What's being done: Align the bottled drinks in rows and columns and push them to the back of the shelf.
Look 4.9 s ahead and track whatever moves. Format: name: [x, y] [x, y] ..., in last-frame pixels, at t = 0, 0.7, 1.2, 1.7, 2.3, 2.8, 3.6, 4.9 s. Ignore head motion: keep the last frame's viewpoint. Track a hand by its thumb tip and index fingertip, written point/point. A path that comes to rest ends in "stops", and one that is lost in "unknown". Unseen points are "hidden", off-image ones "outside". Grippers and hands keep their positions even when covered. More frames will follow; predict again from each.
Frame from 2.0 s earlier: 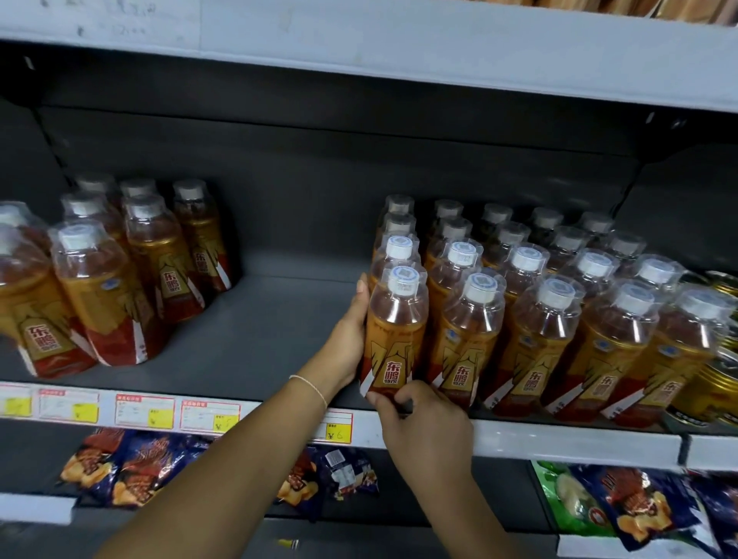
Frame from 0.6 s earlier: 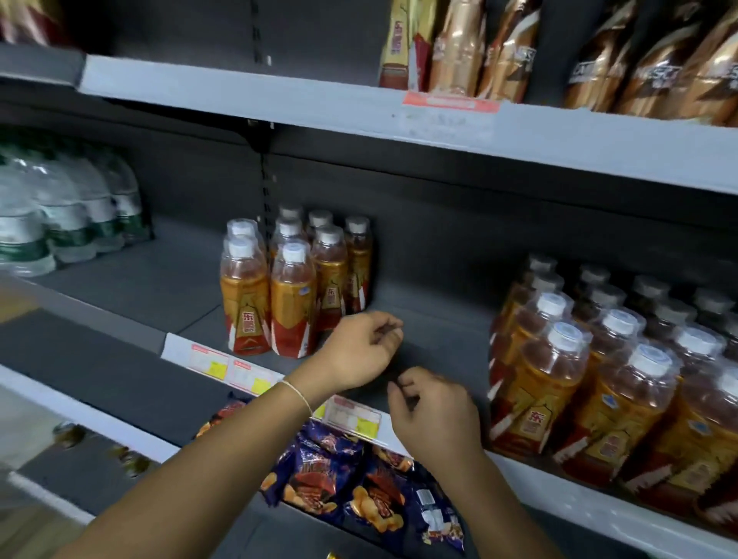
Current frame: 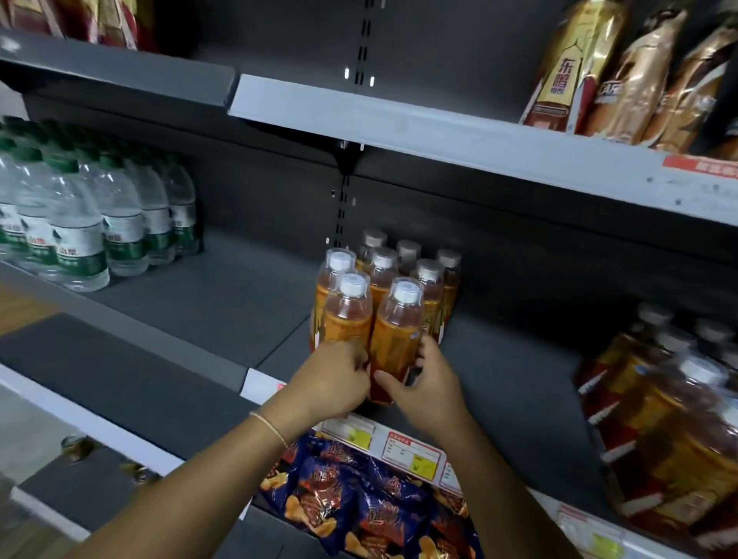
amber energy drink bottle: [395, 341] [461, 369] [520, 370] [526, 340] [525, 321] [525, 321] [536, 292] [536, 292]
amber energy drink bottle: [428, 300] [428, 300] [428, 300] [428, 300] [428, 300] [428, 300] [422, 313] [526, 350]
left hand: [357, 371]/[365, 378] [419, 380]/[452, 365] [493, 358]/[503, 375] [486, 348]/[500, 355] [482, 352]/[491, 348] [470, 345]/[476, 334] [403, 366]/[404, 329] [471, 375]/[498, 363]
right hand: [374, 374]/[403, 336] [446, 411]/[471, 364] [495, 416]/[524, 381] [504, 378]/[530, 366] [499, 356]/[533, 345] [500, 356]/[531, 347] [403, 340]/[420, 324] [496, 385]/[530, 357]

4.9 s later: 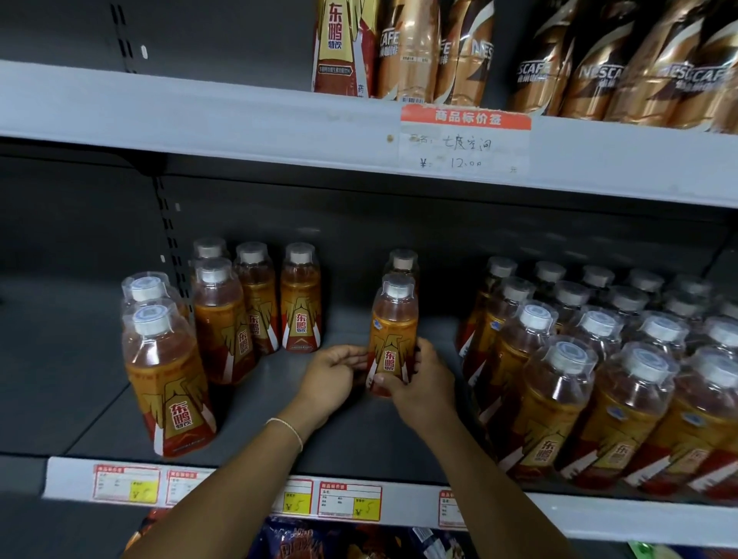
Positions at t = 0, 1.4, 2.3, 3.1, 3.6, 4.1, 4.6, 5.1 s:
amber energy drink bottle: [393, 335] [397, 326] [396, 296] stops
amber energy drink bottle: [301, 299] [301, 299] [294, 301] [374, 365] [395, 358] [399, 356] [394, 348] [394, 348]
left hand: [351, 374]/[373, 354] [347, 384]/[369, 346] [269, 396]/[280, 354] [364, 411]/[367, 364] [383, 404]/[376, 353] [385, 400]/[378, 348] [354, 387]/[362, 356] [108, 404]/[151, 375]
right hand: [376, 378]/[407, 337] [384, 362]/[407, 357] [288, 312]/[309, 305] [360, 388]/[388, 342] [390, 398]/[409, 364] [399, 399]/[414, 362] [386, 402]/[390, 391] [171, 423]/[196, 358]

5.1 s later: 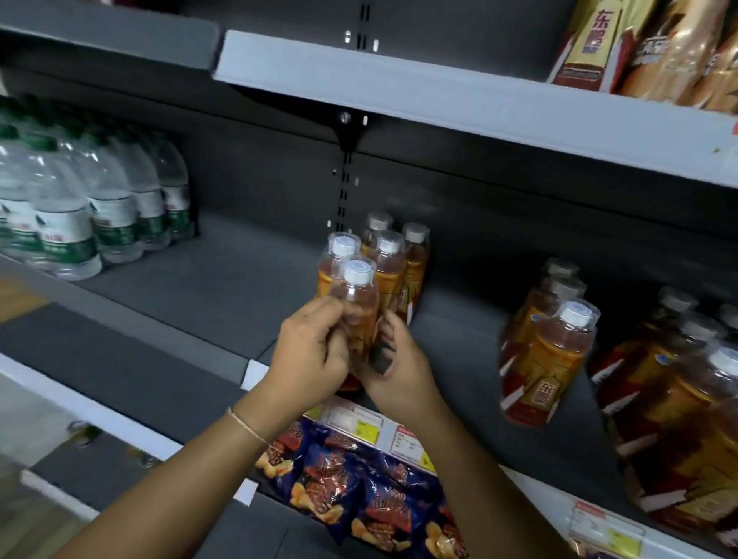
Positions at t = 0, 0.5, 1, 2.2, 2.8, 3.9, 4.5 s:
amber energy drink bottle: [549, 280] [549, 280] [549, 280] [549, 280] [549, 280] [555, 274] [585, 280]
amber energy drink bottle: [542, 309] [542, 309] [542, 309] [542, 309] [542, 309] [554, 295] [589, 303]
amber energy drink bottle: [551, 364] [551, 364] [551, 364] [551, 364] [551, 364] [562, 326] [603, 336]
amber energy drink bottle: [355, 320] [380, 337] [502, 383] [549, 402] [551, 401] [538, 400] [571, 408]
left hand: [330, 329]/[358, 316] [336, 355]/[357, 338] [460, 397]/[479, 380] [500, 416]/[525, 396] [517, 316]/[517, 320] [523, 305]/[540, 324] [547, 311]/[581, 334]
right hand: [346, 360]/[369, 313] [363, 374]/[385, 337] [483, 426]/[519, 380] [532, 444]/[562, 407] [534, 443]/[562, 421] [534, 446]/[548, 439] [563, 454]/[576, 443]

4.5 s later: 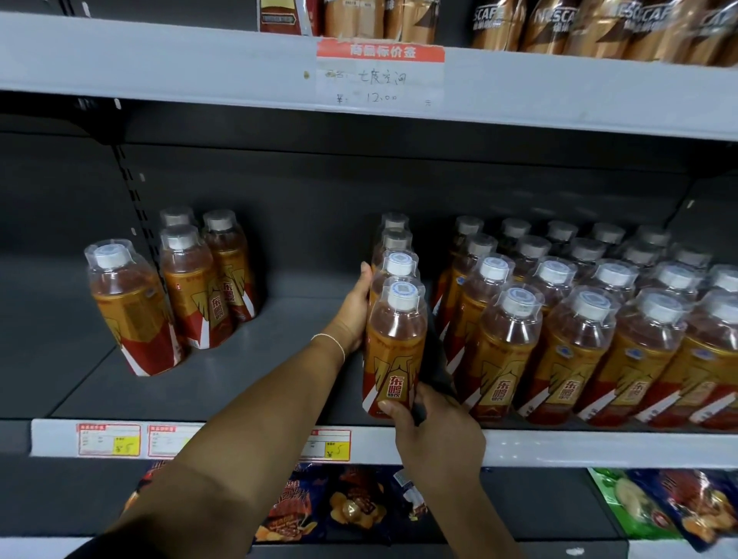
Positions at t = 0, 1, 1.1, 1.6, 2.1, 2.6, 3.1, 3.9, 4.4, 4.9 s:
amber energy drink bottle: [392, 227] [411, 228] [413, 229] [406, 248] stops
amber energy drink bottle: [392, 248] [416, 249] [418, 248] [412, 270] stops
amber energy drink bottle: [394, 277] [421, 278] [423, 277] [418, 299] stops
amber energy drink bottle: [395, 349] [422, 350] [425, 351] [428, 351] stops
amber energy drink bottle: [133, 309] [133, 309] [133, 309] [133, 309] [133, 309] [133, 309] [133, 309] [128, 312] [164, 327] [296, 297]
left hand: [367, 265]/[401, 278] [389, 267]/[423, 281] [391, 267]/[426, 281] [385, 270]/[426, 287] [394, 313]/[428, 324] [393, 315]/[438, 330] [375, 339]/[370, 327] [109, 338]/[119, 306] [109, 373]/[151, 335] [252, 327]/[275, 305]
right hand: [386, 395]/[405, 379] [416, 396]/[429, 385] [419, 397]/[431, 385] [421, 398]/[433, 392] [423, 396]/[433, 394] [423, 397]/[435, 399] [401, 391]/[414, 422] [146, 347]/[171, 312] [134, 374]/[193, 316] [283, 333]/[314, 301]

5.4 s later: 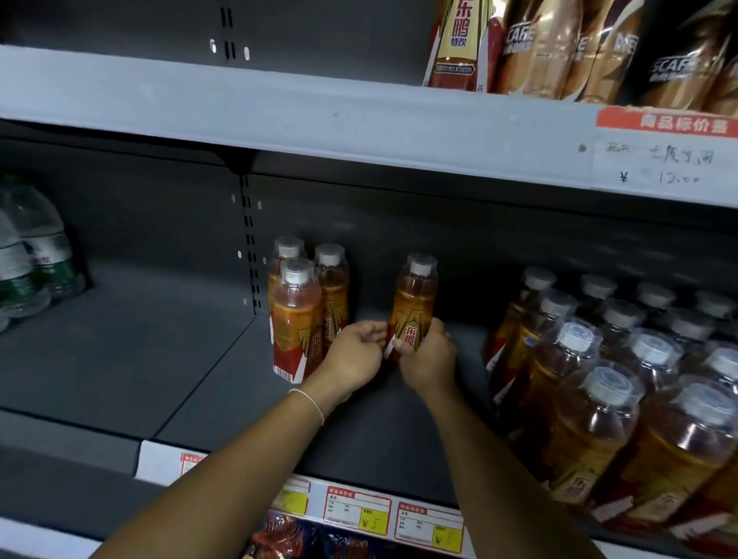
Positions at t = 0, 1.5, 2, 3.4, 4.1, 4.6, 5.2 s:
amber energy drink bottle: [412, 308] [412, 273] stops
amber energy drink bottle: [296, 322] [290, 325] [327, 342] [405, 332] [404, 306] stops
amber energy drink bottle: [332, 294] [332, 294] [332, 294] [332, 294] [325, 297] [325, 340] [398, 371]
left hand: [372, 352]/[385, 325] [242, 358]/[256, 344] [295, 336]/[314, 341] [373, 342]/[388, 345] [255, 359]/[275, 340] [302, 383]/[322, 347] [362, 404]/[384, 371]
right hand: [398, 341]/[422, 326] [279, 359]/[313, 324] [314, 379]/[348, 343] [398, 366]/[415, 354] [308, 317]/[340, 299] [307, 366]/[335, 331] [385, 420]/[407, 380]

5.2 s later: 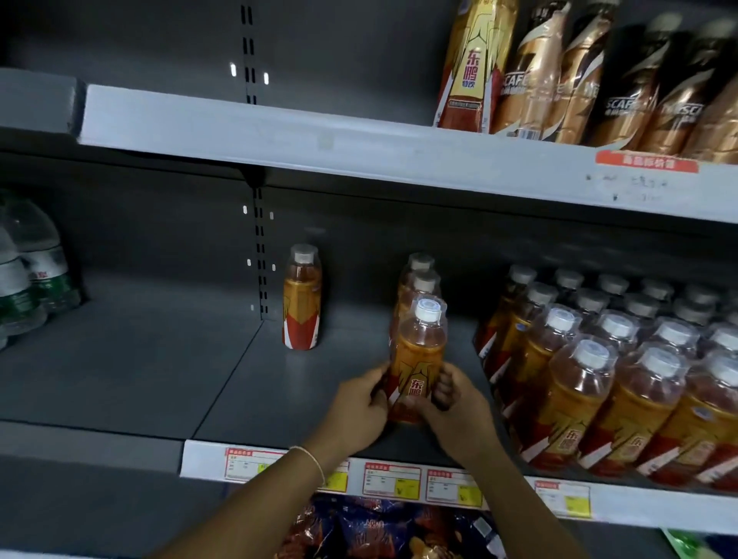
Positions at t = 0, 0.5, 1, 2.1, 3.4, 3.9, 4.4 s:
amber energy drink bottle: [417, 358] [427, 353] [425, 353] [426, 329] stops
amber energy drink bottle: [302, 297] [302, 297] [302, 297] [303, 296] [414, 391] [426, 388] [428, 387]
left hand: [383, 391]/[402, 361] [385, 388]/[393, 353] [392, 384]/[397, 352] [246, 336]/[255, 309] [406, 454]/[398, 402] [418, 444]/[406, 390] [418, 443]/[409, 393]
right hand: [405, 404]/[421, 367] [411, 392]/[436, 369] [413, 392]/[433, 395] [280, 324]/[322, 306] [412, 447]/[426, 405] [430, 439]/[436, 400] [428, 437]/[435, 401]

